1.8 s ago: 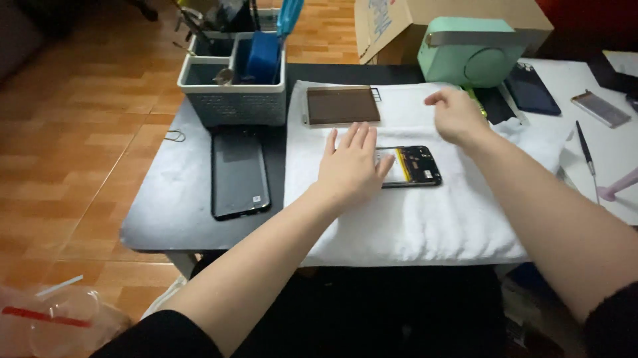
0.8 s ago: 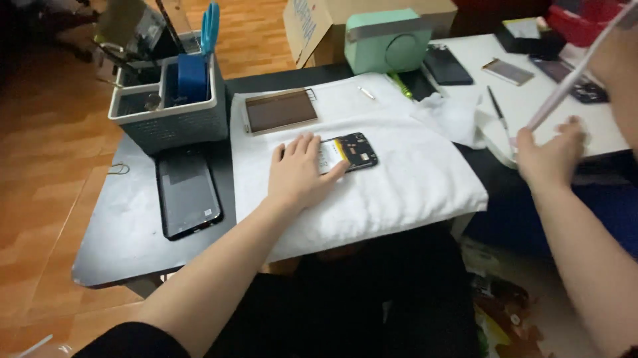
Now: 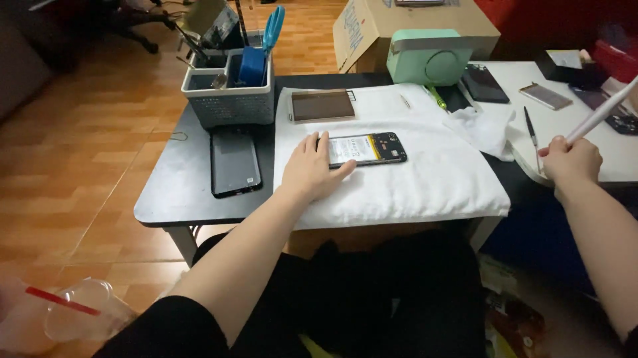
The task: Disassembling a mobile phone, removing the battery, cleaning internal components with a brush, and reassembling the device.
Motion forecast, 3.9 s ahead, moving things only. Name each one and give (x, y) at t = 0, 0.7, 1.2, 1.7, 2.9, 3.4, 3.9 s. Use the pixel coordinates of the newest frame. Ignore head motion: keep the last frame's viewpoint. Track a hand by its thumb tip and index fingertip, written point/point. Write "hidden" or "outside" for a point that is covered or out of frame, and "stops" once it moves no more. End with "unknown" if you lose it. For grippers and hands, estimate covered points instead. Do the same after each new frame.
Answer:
pink and white toothbrush: (604, 109) (517, 80) (377, 134) (385, 136) (342, 177) (349, 165) (371, 145)
left hand: (354, 161)/(326, 131) (349, 161)/(323, 131) (344, 171)/(301, 109) (327, 148)/(317, 127) (339, 169)/(299, 117) (300, 161)/(290, 115) (323, 168)/(300, 116)
right hand: (561, 141)/(542, 155) (552, 108)/(509, 124) (413, 142)/(410, 129) (414, 129)/(416, 125) (342, 180)/(336, 165) (349, 162)/(342, 154) (388, 125)/(386, 129)

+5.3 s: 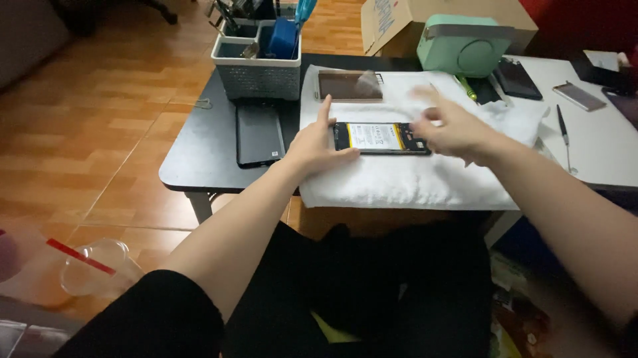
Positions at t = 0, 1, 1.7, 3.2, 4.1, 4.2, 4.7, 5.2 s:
pink and white toothbrush: (414, 115) (382, 146) (395, 146) (408, 154) (419, 139) (412, 150) (406, 135) (427, 153)
left hand: (358, 154)/(330, 96) (359, 154)/(328, 99) (359, 156)/(327, 100) (353, 151)/(337, 108) (349, 147)/(335, 110) (355, 144)/(335, 110) (351, 148)/(338, 111) (335, 149)/(333, 109)
right hand: (416, 120)/(415, 116) (386, 149)/(371, 136) (393, 148)/(379, 136) (408, 163)/(390, 152) (413, 146)/(400, 130) (404, 160)/(391, 144) (407, 141)/(392, 130) (419, 159)/(411, 150)

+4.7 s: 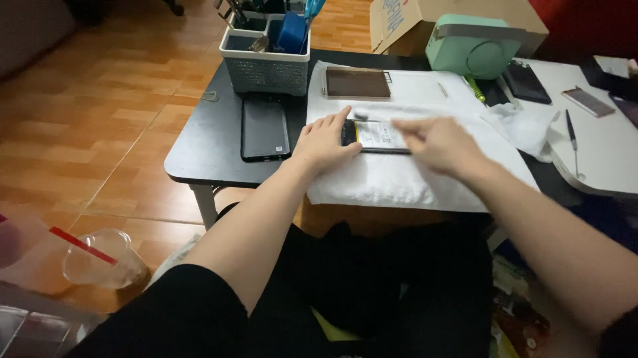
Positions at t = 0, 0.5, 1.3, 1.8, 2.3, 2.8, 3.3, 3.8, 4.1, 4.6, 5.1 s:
pink and white toothbrush: (417, 134) (437, 153) (446, 153) (421, 168) (439, 175) (437, 179) (430, 181) (443, 154) (454, 150) (455, 170) (453, 178)
left hand: (360, 146)/(348, 108) (343, 146)/(342, 106) (358, 143)/(347, 104) (362, 141)/(357, 116) (364, 141)/(357, 109) (358, 142)/(361, 111) (359, 144)/(362, 106) (358, 144)/(360, 108) (360, 142)/(360, 107) stops
right hand: (418, 140)/(402, 128) (429, 159)/(421, 149) (442, 161)/(435, 151) (417, 175)/(407, 163) (424, 168)/(421, 158) (425, 176)/(415, 165) (417, 174)/(416, 166) (427, 150)/(423, 139) (437, 144)/(434, 138) (441, 164)/(439, 158) (442, 172)/(435, 161)

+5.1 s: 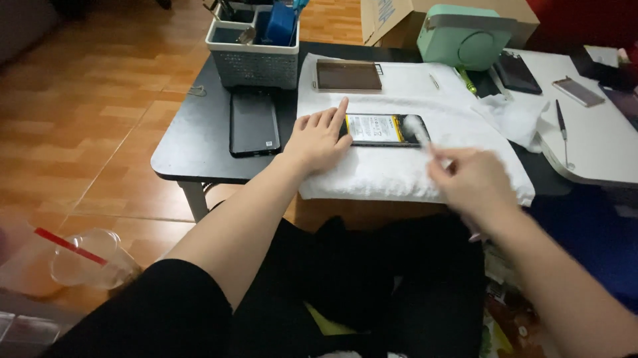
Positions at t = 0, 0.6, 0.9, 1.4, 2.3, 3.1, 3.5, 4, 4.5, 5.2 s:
pink and white toothbrush: (442, 171) (451, 179) (453, 176) (466, 166) (453, 144) (465, 152) stops
right hand: (430, 166)/(423, 155) (442, 171)/(436, 159) (447, 165)/(442, 152) (456, 157)/(451, 151) (432, 154)/(419, 146) (434, 144)/(428, 136) (433, 141)/(428, 142) (434, 135)/(434, 145) (432, 130)/(446, 133) (446, 131)/(450, 137)

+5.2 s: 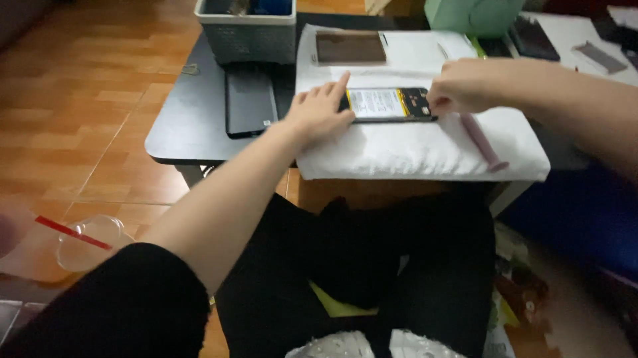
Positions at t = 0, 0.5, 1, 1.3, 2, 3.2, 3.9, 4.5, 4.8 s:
left hand: (352, 110)/(348, 70) (418, 120)/(404, 97) (422, 118)/(406, 91) (421, 119)/(414, 91) (430, 131)/(421, 104) (425, 129)/(430, 101) (424, 132)/(423, 96) (406, 116)/(415, 108) (403, 123)/(414, 119)
right hand: (455, 102)/(459, 108) (436, 110)/(436, 112) (436, 124)/(423, 116) (438, 122)/(423, 114) (436, 116)/(423, 117) (430, 119)/(438, 124) (432, 119)/(440, 123) (450, 121)/(431, 116) (437, 120)/(430, 124)

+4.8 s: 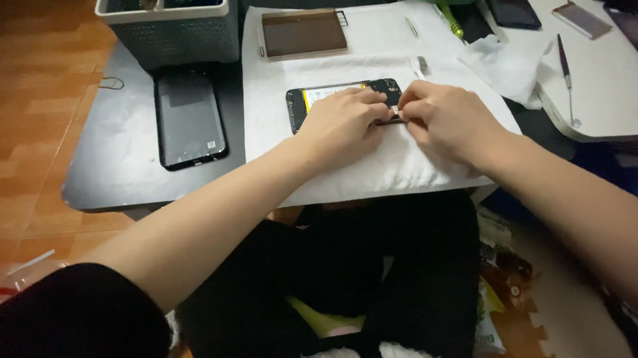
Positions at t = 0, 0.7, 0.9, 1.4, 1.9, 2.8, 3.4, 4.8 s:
pink and white toothbrush: (424, 76) (424, 76) (424, 76) (424, 76) (424, 76) (424, 76) (424, 76) (531, 126)
black phone back cover: (190, 118) (190, 118) (190, 118) (190, 118) (190, 118) (201, 112) (182, 115) (454, 120)
left hand: (375, 128)/(387, 121) (377, 125)/(391, 115) (381, 130)/(391, 121) (376, 129)/(390, 119) (390, 133)/(400, 119) (224, 94)/(181, 65) (215, 125)/(136, 71) (349, 119)/(342, 49)
right hand: (412, 121)/(405, 125) (423, 120)/(406, 116) (412, 122)/(405, 122) (411, 115)/(411, 103) (410, 119)/(418, 112) (389, 117)/(406, 81) (337, 129)/(337, 72) (539, 142)/(524, 115)

